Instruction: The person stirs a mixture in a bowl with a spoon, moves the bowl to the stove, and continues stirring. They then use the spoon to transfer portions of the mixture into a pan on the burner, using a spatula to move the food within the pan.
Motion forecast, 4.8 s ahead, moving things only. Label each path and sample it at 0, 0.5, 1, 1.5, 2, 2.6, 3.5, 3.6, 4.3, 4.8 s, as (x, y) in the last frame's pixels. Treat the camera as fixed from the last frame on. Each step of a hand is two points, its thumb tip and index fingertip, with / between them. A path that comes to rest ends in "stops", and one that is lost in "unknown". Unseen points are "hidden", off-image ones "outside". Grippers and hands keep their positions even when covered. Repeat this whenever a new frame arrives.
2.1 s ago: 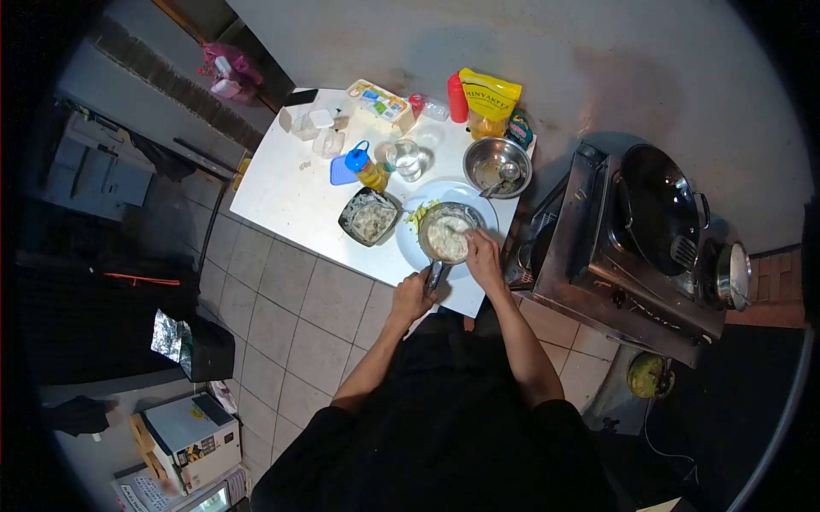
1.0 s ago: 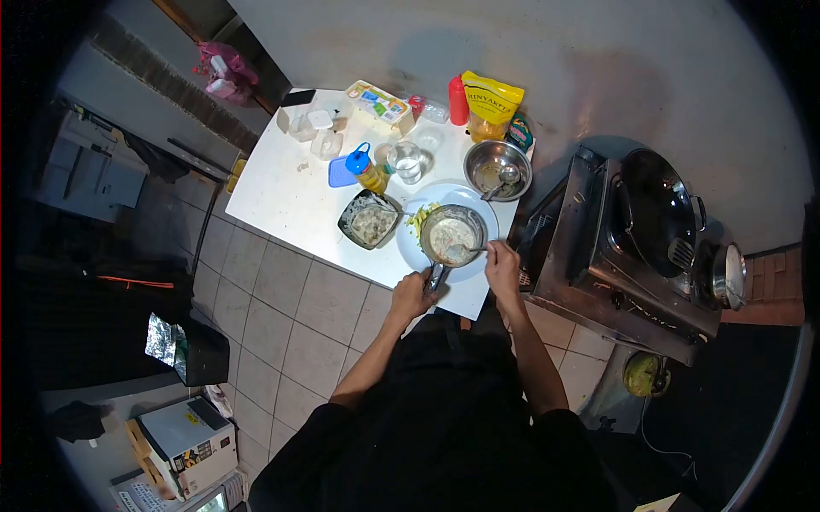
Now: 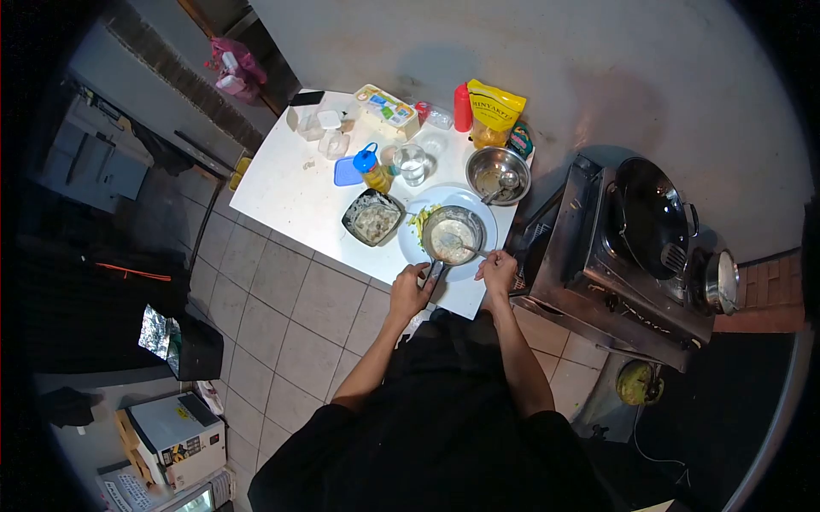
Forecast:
slotted metal spatula: (680, 266) (680, 266) (680, 266) (680, 266) (673, 271) (684, 275) (714, 261) (716, 258) (720, 245) (715, 248)
left hand: (432, 277)/(427, 262) (469, 263)/(465, 260) (608, 243)/(605, 245) (649, 277)/(645, 287) (644, 274)/(637, 279) (647, 284)/(644, 295) (635, 275)/(628, 278) (635, 275)/(629, 277) (649, 219)/(645, 218) (646, 220)/(640, 220)
right hand: (490, 250)/(485, 254) (505, 255)/(509, 258) (652, 326)/(651, 325) (685, 304)/(694, 293) (676, 302)/(682, 289) (686, 308)/(692, 297) (710, 296)/(708, 293) (711, 296)/(709, 292) (726, 249)/(721, 251) (723, 247)/(719, 246)

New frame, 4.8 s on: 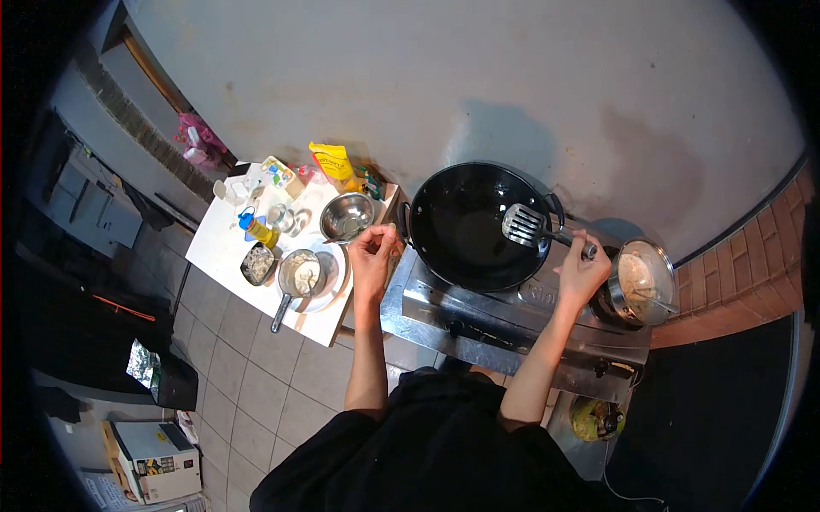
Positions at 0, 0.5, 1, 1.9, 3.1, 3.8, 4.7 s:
slotted metal spatula: (545, 233) (545, 228) (543, 237) (501, 204) (506, 229) (523, 221) (490, 217)
left hand: (394, 226)/(396, 228) (392, 220)/(398, 229) (401, 227)/(386, 215) (394, 193)/(390, 204) (403, 212)/(397, 205) (404, 210)/(396, 207) (407, 206)/(400, 214)
right hand: (578, 229)/(575, 231) (571, 224)/(569, 229) (564, 225)/(563, 231) (564, 225)/(556, 224) (534, 233)/(532, 234) (538, 228)/(545, 229) (519, 208)/(520, 216)

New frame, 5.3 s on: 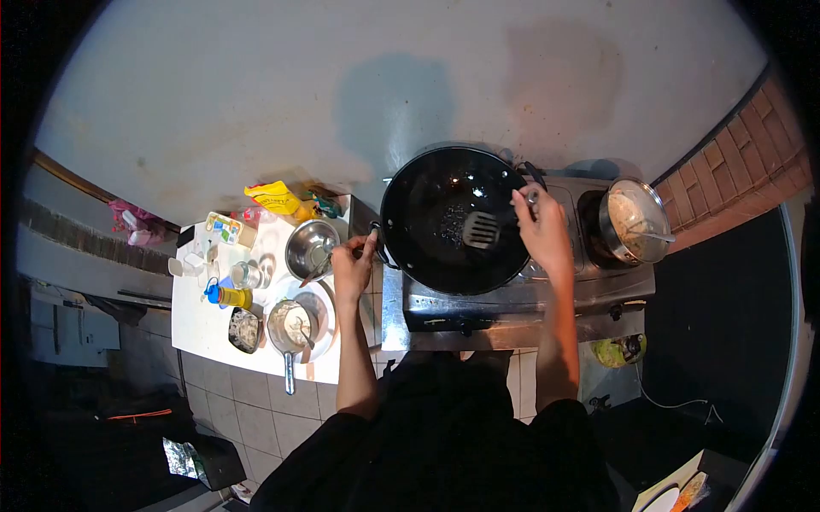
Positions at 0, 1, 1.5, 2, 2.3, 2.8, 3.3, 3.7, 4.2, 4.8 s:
slotted metal spatula: (500, 223) (510, 222) (524, 235) (547, 258) (545, 255) (547, 256) (542, 249) stops
left hand: (375, 231)/(372, 239) (375, 228)/(374, 240) (375, 231)/(376, 242) (373, 233)/(366, 239) (394, 241)/(388, 241) (584, 255)/(581, 264) (622, 285)/(618, 281) (628, 287)/(623, 287) (614, 278)/(610, 284) (599, 285)/(590, 274)
right hand: (516, 193)/(521, 200) (525, 212)/(525, 210) (575, 277)/(574, 258) (590, 283)/(589, 267) (583, 277)/(584, 263) (583, 280)/(588, 266) (649, 278)/(646, 275) (662, 244)/(656, 240) (652, 243)/(649, 236) (659, 254)/(658, 242)

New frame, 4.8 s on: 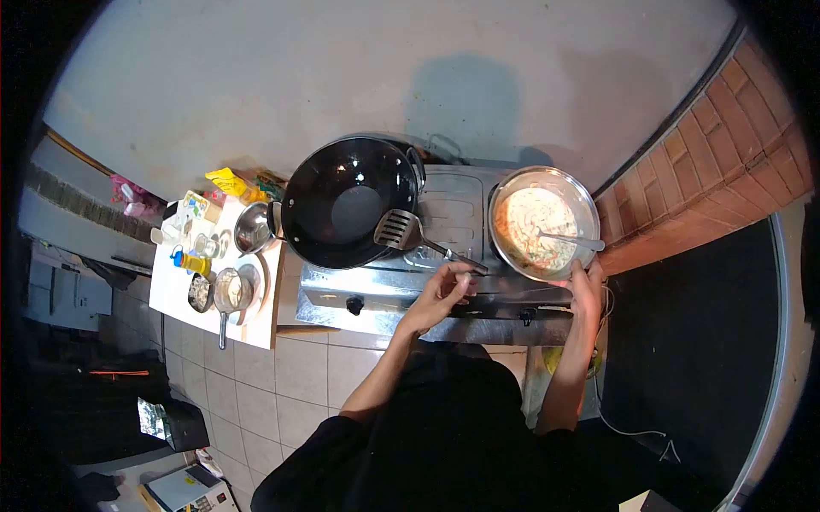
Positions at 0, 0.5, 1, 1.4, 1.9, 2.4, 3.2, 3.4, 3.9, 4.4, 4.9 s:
large steel bowl of vegetable batter: (543, 224) (492, 282) (409, 362) (363, 407) (343, 395) (337, 338) (351, 304) (367, 303) (409, 306) (442, 321) (463, 343)
long metal mixing spoon: (571, 239) (571, 239) (444, 362) (400, 407) (385, 395) (381, 335) (365, 287) (378, 300) (422, 308) (469, 313) (505, 342)
left hand: (468, 277)/(469, 265) (444, 299)/(437, 267) (353, 375)/(368, 359) (327, 426)/(341, 410) (306, 420)/(321, 397) (307, 372)/(312, 345) (297, 335)/(310, 316) (309, 328)/(324, 310) (344, 313)/(370, 299) (371, 315)/(406, 301) (400, 329)/(435, 319)
right hand: (575, 253)/(580, 240) (538, 312)/(553, 285) (451, 371)/(460, 364) (389, 429)/(399, 420) (374, 414)/(380, 400) (373, 343)/(386, 339) (368, 323)/(360, 309) (360, 328)/(354, 315) (411, 335)/(407, 321) (469, 374)/(470, 361) (504, 406)/(506, 394)

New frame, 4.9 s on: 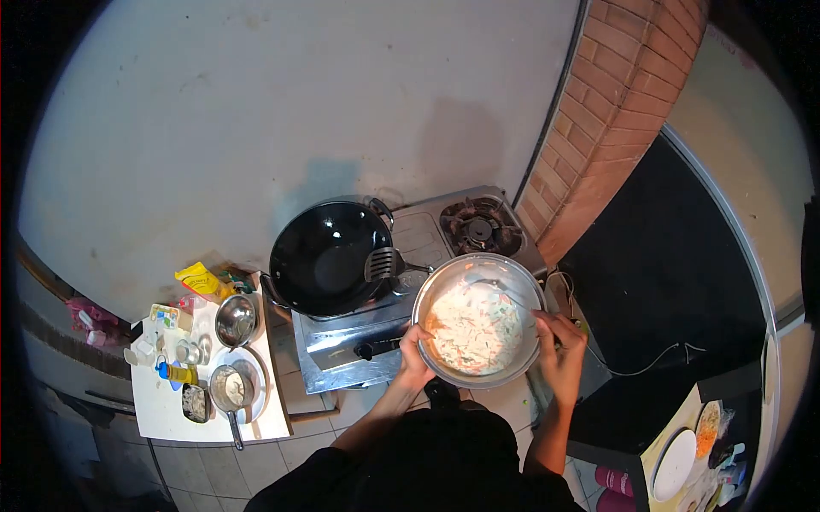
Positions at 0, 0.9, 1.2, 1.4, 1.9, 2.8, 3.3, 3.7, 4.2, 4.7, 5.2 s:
large steel bowl of vegetable batter: (479, 320) (490, 297) (497, 286) (501, 286) (507, 285) (516, 293) (514, 295) (517, 295) (523, 293) stops
long metal mixing spoon: (511, 296) (522, 303) (541, 288) (555, 265) (550, 302) (550, 313) (557, 326) (560, 311) (561, 321) (569, 315) (566, 323)
left hand: (426, 329)/(448, 313) (439, 315)/(458, 293) (451, 305)/(465, 284) (454, 303)/(469, 283) (465, 301)/(476, 281) (471, 308)/(482, 288) (469, 310)/(483, 291) (471, 310)/(484, 291) (478, 307)/(490, 287) stops
right hand: (541, 323)/(537, 315) (552, 314)/(549, 307) (573, 294)/(570, 288) (582, 288)/(580, 281) (556, 312)/(556, 306) (575, 303)/(560, 310) (585, 336)/(582, 329) (584, 324)/(581, 317) (577, 329)/(575, 320) (592, 326)/(590, 316) (584, 321)/(578, 327)

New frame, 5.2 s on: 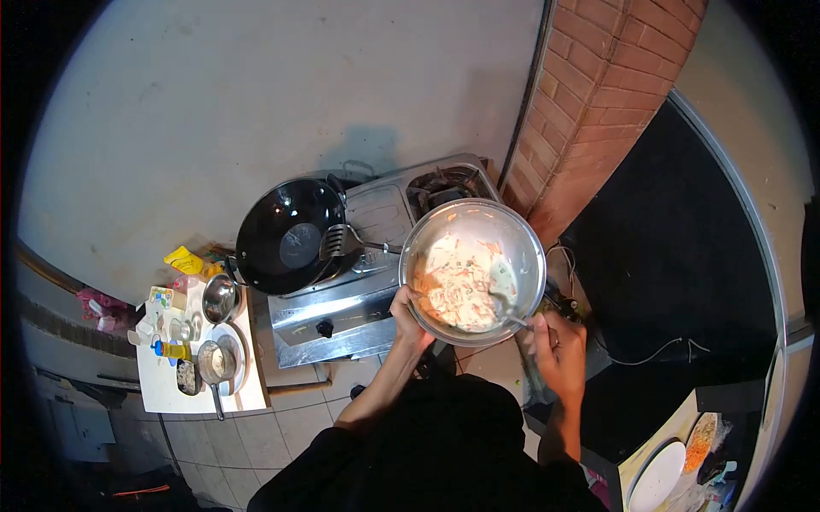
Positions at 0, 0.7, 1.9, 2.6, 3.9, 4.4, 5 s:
large steel bowl of vegetable batter: (471, 271) (445, 279) (418, 293) (364, 393) (324, 428) (323, 427) (325, 407)
long metal mixing spoon: (515, 319) (470, 262) (411, 290) (364, 406) (327, 450) (309, 446) (352, 464)
left hand: (413, 287)/(436, 264) (388, 298)/(410, 278) (360, 322)/(375, 306) (316, 422)/(328, 405) (284, 454)/(295, 444) (282, 447)/(294, 438) (283, 436)/(292, 420)
right hand: (538, 320)/(532, 325) (505, 277)/(494, 269) (428, 296)/(418, 283) (404, 425)/(388, 416) (364, 470)/(354, 461) (339, 460)/(331, 450) (380, 476)/(379, 471)

